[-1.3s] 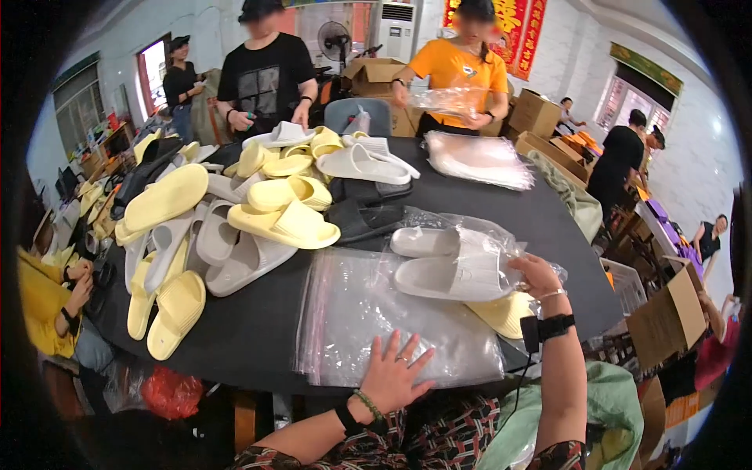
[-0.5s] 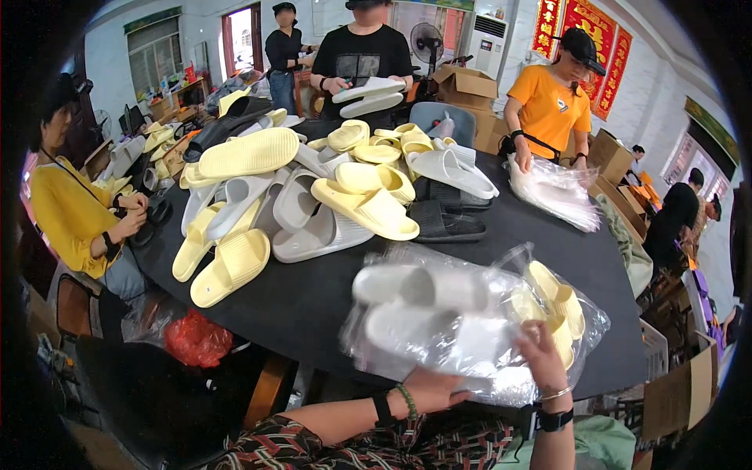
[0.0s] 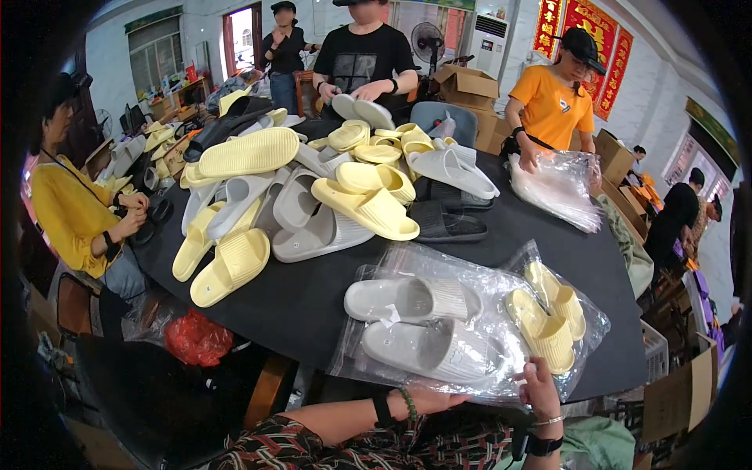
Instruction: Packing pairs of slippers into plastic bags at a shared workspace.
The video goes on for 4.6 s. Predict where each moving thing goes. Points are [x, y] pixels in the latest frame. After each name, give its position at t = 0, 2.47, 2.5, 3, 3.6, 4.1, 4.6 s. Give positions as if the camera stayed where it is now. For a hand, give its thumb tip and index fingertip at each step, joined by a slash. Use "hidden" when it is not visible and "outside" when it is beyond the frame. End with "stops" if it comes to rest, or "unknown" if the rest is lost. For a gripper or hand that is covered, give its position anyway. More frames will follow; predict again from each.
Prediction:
pair of gray slippers: [423, 327] [419, 321] [419, 321] [419, 321] [455, 313] [458, 318] [458, 318]
clear plastic bag: [428, 329] [454, 329] [454, 329] [454, 329] [476, 321] [464, 322] [460, 327]
left hand: [462, 399]/[471, 377] [463, 417]/[486, 389] [462, 415]/[486, 388] [450, 408]/[478, 392] [459, 398]/[480, 384] [402, 303]/[408, 286] [417, 319]/[444, 296]
right hand: [523, 368]/[526, 362] [473, 385]/[499, 340] [473, 385]/[497, 338] [544, 326]/[555, 316] [536, 302]/[546, 287] [505, 345]/[522, 315] [498, 381]/[526, 341]

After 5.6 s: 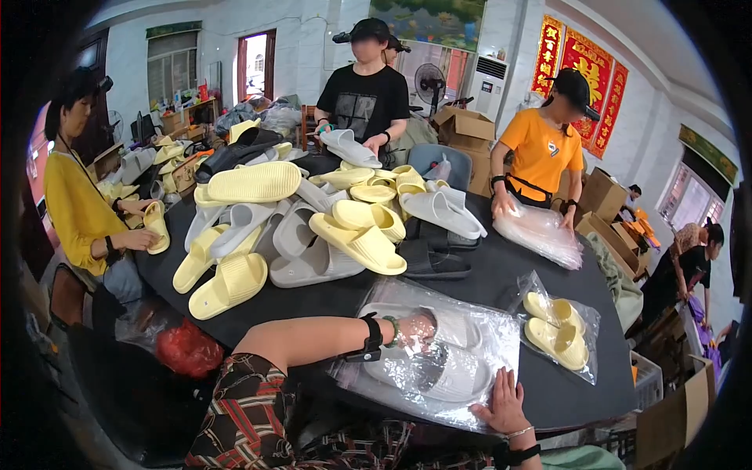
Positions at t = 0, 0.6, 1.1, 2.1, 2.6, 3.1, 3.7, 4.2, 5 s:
pair of gray slippers: [428, 350] [379, 339] [313, 279] [440, 358] [358, 342] [250, 169] [266, 182] stops
left hand: [426, 352]/[419, 340] [382, 337]/[395, 324] [294, 271]/[303, 256] [454, 354]/[445, 340] [369, 340]/[366, 317] [251, 182]/[245, 166] [419, 413]/[432, 380] [425, 414]/[434, 387] [431, 417]/[441, 389]
right hand: [470, 409]/[502, 373] [466, 412]/[500, 372] [464, 411]/[494, 371] [455, 411]/[488, 383] [455, 415]/[490, 387] [459, 414]/[487, 387] [453, 415]/[487, 386] [521, 377]/[533, 355] [573, 363]/[578, 350]

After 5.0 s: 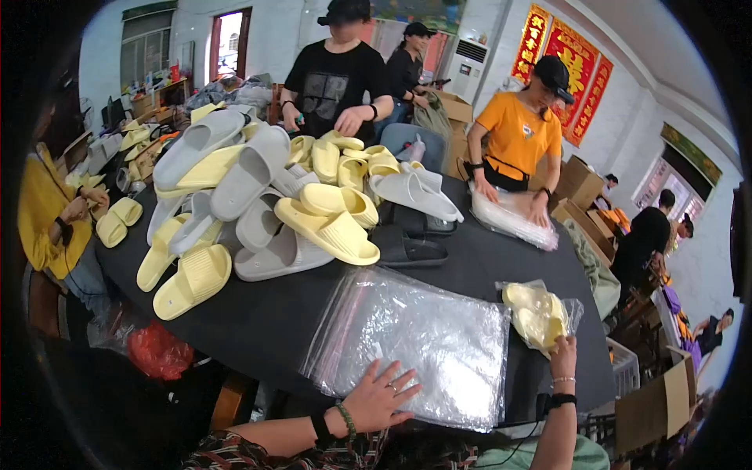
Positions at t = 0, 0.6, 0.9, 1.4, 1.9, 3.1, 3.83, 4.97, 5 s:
pair of yellow slippers: [537, 315] [561, 313] [513, 278] [492, 259] [454, 250] [406, 336] [403, 343] stops
clear plastic bag: [541, 315] [563, 302] [519, 266] [496, 243] [463, 231] [401, 337] [399, 344] stops
left hand: [411, 414]/[420, 384] [411, 415]/[419, 386] [401, 411]/[409, 383] [401, 411]/[411, 384] [401, 412]/[409, 385] [408, 414]/[414, 384] [352, 384]/[350, 380] [348, 270]/[344, 309] [349, 272]/[346, 308]
right hand: [553, 352]/[558, 339] [601, 343]/[606, 344] [565, 326]/[577, 318] [544, 320]/[553, 318] [519, 309]/[526, 311] [463, 383]/[483, 359] [460, 393]/[484, 373] [477, 389]/[494, 374] [477, 389]/[494, 374]

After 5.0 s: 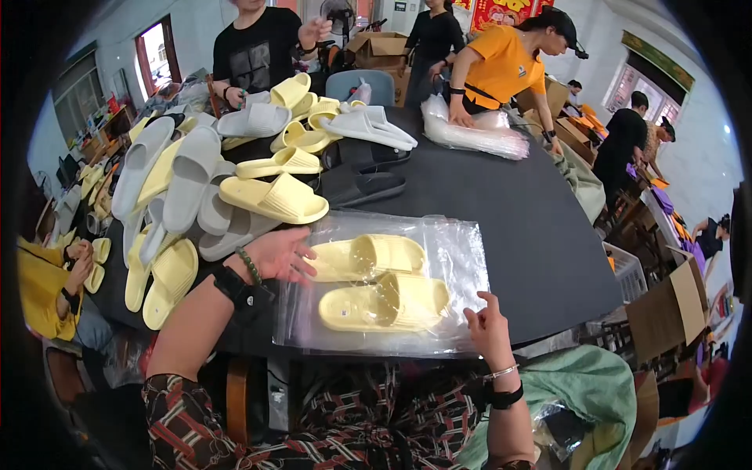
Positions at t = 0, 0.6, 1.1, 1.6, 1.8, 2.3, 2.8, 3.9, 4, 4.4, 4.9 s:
pair of yellow slippers: [376, 281] [376, 281] [376, 281] [376, 281] [376, 281] [376, 281] [376, 281] [376, 281] [376, 281] [386, 280] [232, 268]
clear plastic bag: [385, 282] [385, 282] [382, 282] [392, 283] [403, 278] [408, 282] stops
left hand: [305, 224]/[313, 260] [286, 223]/[304, 237] [284, 205]/[297, 218] [280, 209]/[293, 211] [284, 209]/[302, 216] [281, 245]/[307, 258] [281, 252]/[300, 255] [346, 290]/[373, 263] [364, 291]/[389, 262] [391, 282]/[398, 268] [236, 267]/[238, 259]
right hand: [467, 314]/[482, 295] [478, 302]/[492, 290] [452, 222]/[462, 218] [461, 219]/[469, 211] [475, 215]/[481, 206] [468, 281]/[483, 249] [468, 289]/[485, 257] unknown

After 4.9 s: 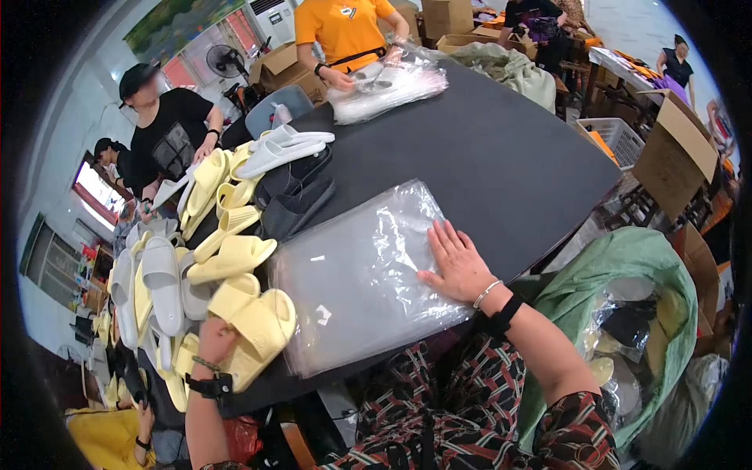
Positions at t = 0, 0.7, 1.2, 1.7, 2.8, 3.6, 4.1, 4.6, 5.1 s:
pair of yellow slippers: [239, 335] [350, 273] [356, 259] [337, 286] [359, 302] [242, 199] [251, 232] stops
left hand: [237, 333]/[235, 326] [360, 272]/[358, 258] [361, 249]/[344, 255] [338, 283]/[327, 287] [348, 306]/[326, 293] [240, 192]/[232, 197] [392, 332]/[382, 295] [407, 335]/[398, 302] [390, 324]/[386, 292]
right hand: [420, 273]/[436, 229] [422, 314]/[438, 267] [424, 313]/[445, 264] [424, 313]/[445, 266] unknown

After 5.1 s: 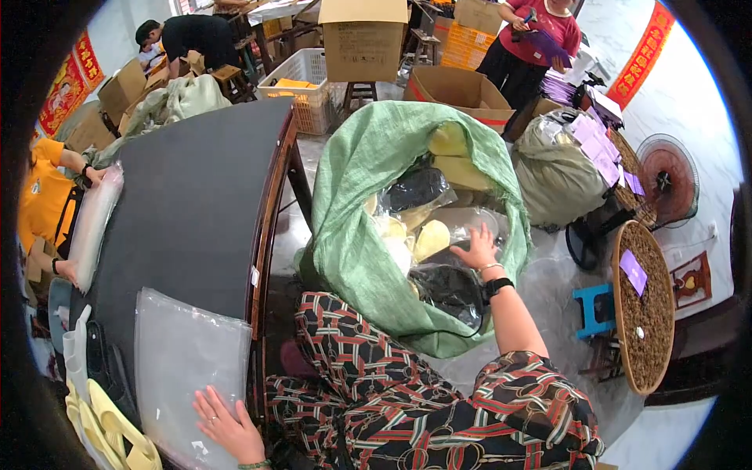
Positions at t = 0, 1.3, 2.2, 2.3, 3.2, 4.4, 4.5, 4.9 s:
left hand: [234, 404]/[205, 389] [241, 404]/[208, 392] [243, 402]/[211, 388] [243, 403]/[211, 389] [251, 397]/[218, 387] [250, 394]/[220, 385] [253, 398]/[219, 388] [249, 403]/[223, 392]
right hand: [450, 252]/[471, 227] [463, 280]/[493, 257] [464, 284]/[492, 258] [462, 283]/[491, 255] [463, 275]/[472, 252] [349, 254]/[353, 213] [351, 253]/[354, 212] [455, 286]/[481, 259]

